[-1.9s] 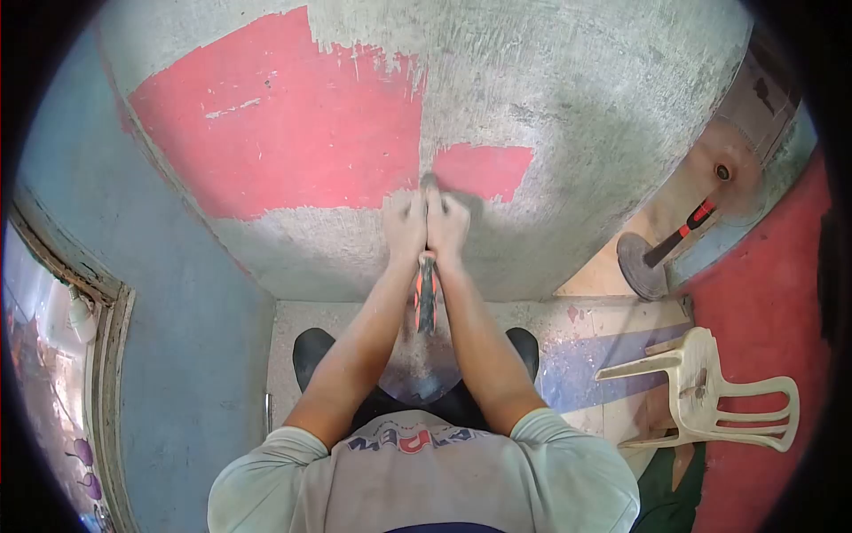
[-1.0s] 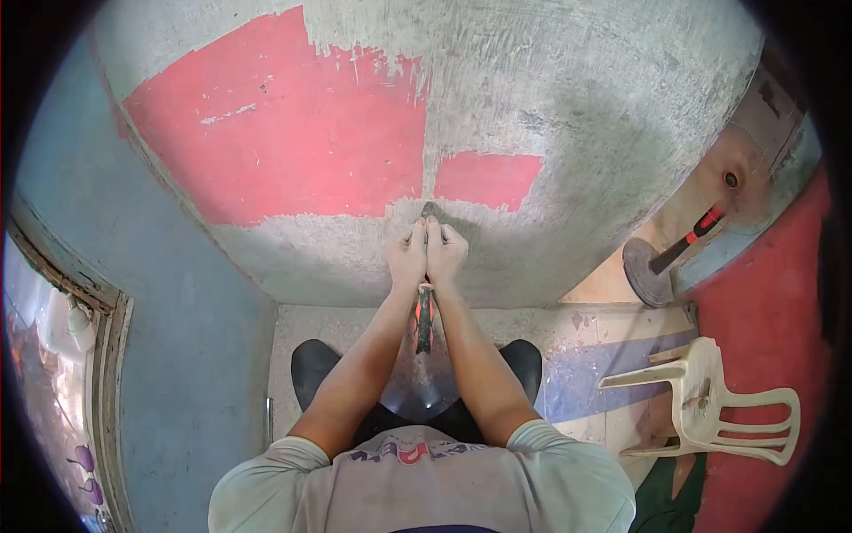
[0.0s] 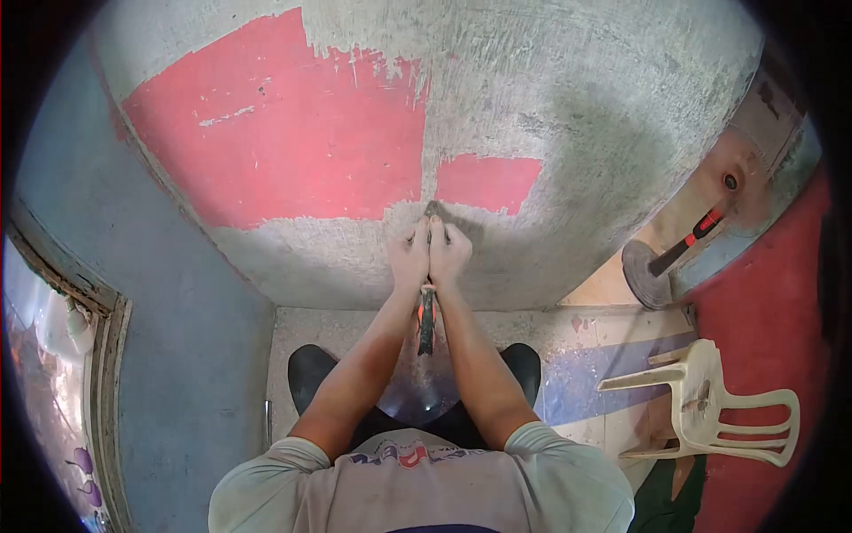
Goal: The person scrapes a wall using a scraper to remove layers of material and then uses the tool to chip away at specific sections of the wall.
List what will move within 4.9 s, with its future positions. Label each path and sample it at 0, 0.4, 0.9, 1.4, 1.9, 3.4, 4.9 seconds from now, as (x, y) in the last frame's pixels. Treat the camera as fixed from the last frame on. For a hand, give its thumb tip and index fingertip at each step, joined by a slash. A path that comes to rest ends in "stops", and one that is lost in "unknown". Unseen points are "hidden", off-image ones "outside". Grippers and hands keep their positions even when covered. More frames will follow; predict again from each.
scraper with black and orange handle: (427, 288) (427, 289) (428, 285) (427, 287) (428, 296) (440, 274) (436, 290)
left hand: (423, 221)/(430, 225) (424, 224)/(431, 234) (424, 220)/(428, 226) (424, 224)/(429, 232) (427, 231)/(432, 239) (436, 206)/(442, 214) (430, 228)/(430, 212)
right hand: (437, 219)/(437, 232) (434, 220)/(435, 235) (437, 214)/(439, 229) (437, 218)/(439, 234) (439, 229)/(437, 240) (449, 201)/(446, 215) (441, 228)/(441, 218)

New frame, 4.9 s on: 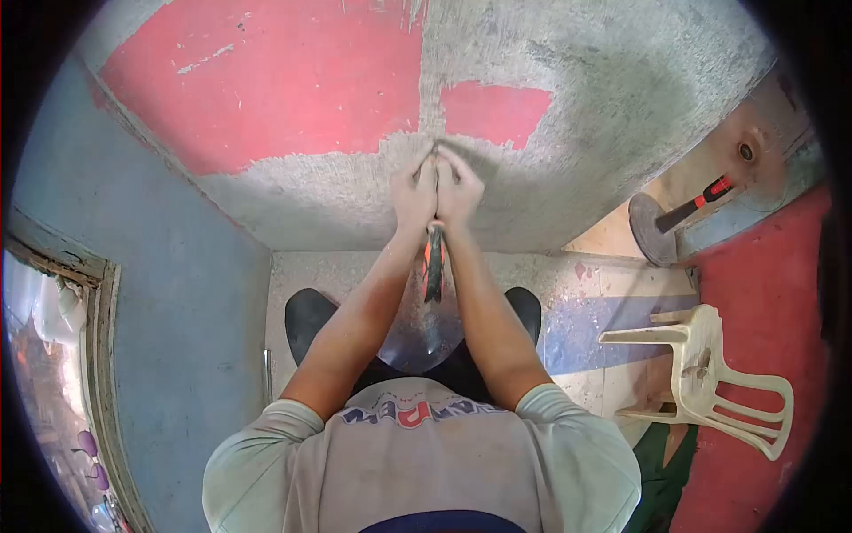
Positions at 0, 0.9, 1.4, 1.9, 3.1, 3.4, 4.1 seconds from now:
scraper with black and orange handle: (435, 227) (440, 229) (441, 231) (445, 229) (449, 231) (453, 215) (455, 221)
left hand: (428, 160)/(428, 143) (434, 164)/(435, 149) (436, 170)/(437, 153) (438, 164)/(438, 146) (443, 166)/(444, 152) (447, 147)/(448, 130) (448, 156)/(450, 140)
right hand: (441, 161)/(441, 150) (446, 163)/(445, 153) (448, 167)/(448, 159) (451, 164)/(451, 153) (453, 169)/(454, 158) (460, 146)/(459, 135) (463, 156)/(463, 145)

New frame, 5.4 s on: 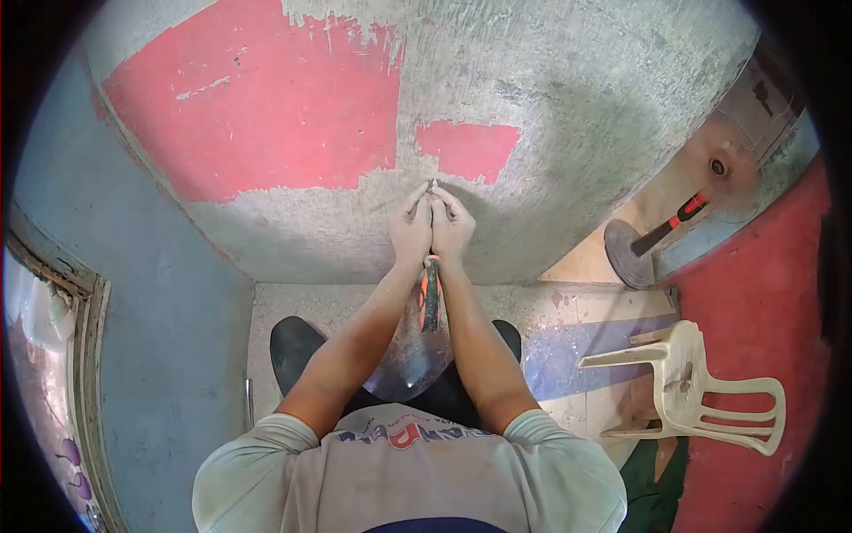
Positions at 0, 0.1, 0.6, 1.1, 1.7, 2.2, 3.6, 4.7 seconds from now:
left hand: (426, 196)/(426, 181) (427, 184)/(428, 169) (428, 179)/(429, 163) (428, 193)/(428, 176) (425, 204)/(427, 188) (427, 203)/(429, 188) (432, 182)/(434, 167) (433, 196)/(434, 180)

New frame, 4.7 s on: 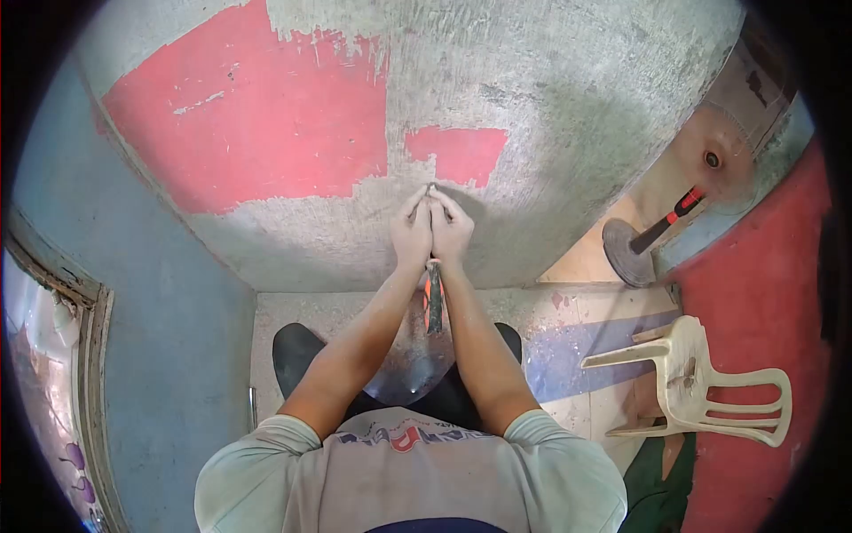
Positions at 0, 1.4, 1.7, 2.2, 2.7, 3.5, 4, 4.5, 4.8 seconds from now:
scraper with black and orange handle: (433, 263) (437, 256) (434, 258) (433, 261) (438, 261) (437, 266) (439, 251) (439, 245) (436, 262)
left hand: (424, 201)/(426, 186) (428, 190)/(429, 175) (426, 197)/(429, 182) (426, 198)/(426, 184) (430, 198)/(431, 183) (430, 204)/(430, 189) (434, 186)/(435, 170) (433, 179)/(435, 163) (429, 202)/(428, 187)
right hand: (435, 200)/(435, 190) (439, 193)/(439, 183) (437, 196)/(438, 186) (437, 198)/(437, 187) (441, 198)/(440, 188) (440, 206)/(439, 196) (444, 187)/(444, 175) (443, 179)/(442, 169) (440, 200)/(439, 191)

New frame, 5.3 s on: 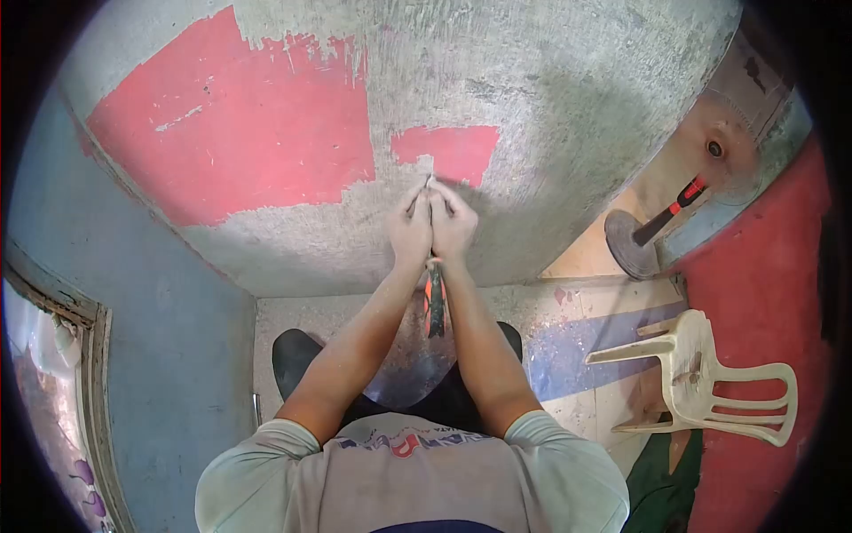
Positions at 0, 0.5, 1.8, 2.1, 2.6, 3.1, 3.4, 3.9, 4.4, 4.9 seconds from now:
right hand: (436, 194)/(434, 184) (438, 177)/(437, 166) (440, 189)/(440, 178) (439, 204)/(439, 192) (444, 187)/(444, 175) (444, 204)/(443, 193) (442, 205)/(440, 195) (446, 187)/(443, 176) stops

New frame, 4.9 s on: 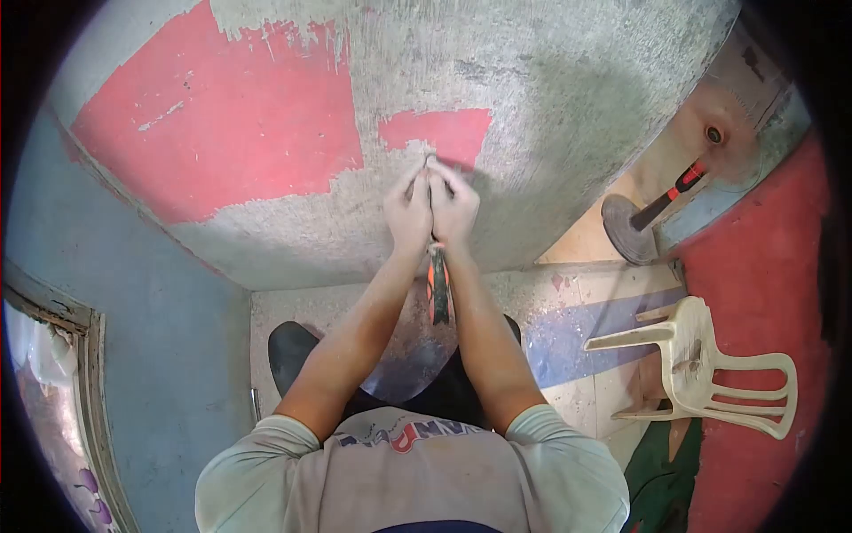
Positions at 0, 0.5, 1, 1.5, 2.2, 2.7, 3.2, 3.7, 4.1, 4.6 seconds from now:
left hand: (422, 176)/(423, 160) (424, 191)/(426, 174) (424, 195)/(426, 179) (427, 190)/(428, 175) (431, 175)/(433, 160) (432, 193)/(433, 178) (431, 196)/(434, 182) (433, 178)/(434, 163) stops
right hand: (436, 175)/(434, 163) (437, 192)/(436, 180) (437, 194)/(437, 183) (439, 191)/(438, 180) (446, 177)/(444, 166) (444, 194)/(443, 184) (443, 197)/(442, 188) (447, 180)/(446, 169) (449, 187)/(447, 176) (451, 181)/(449, 170)

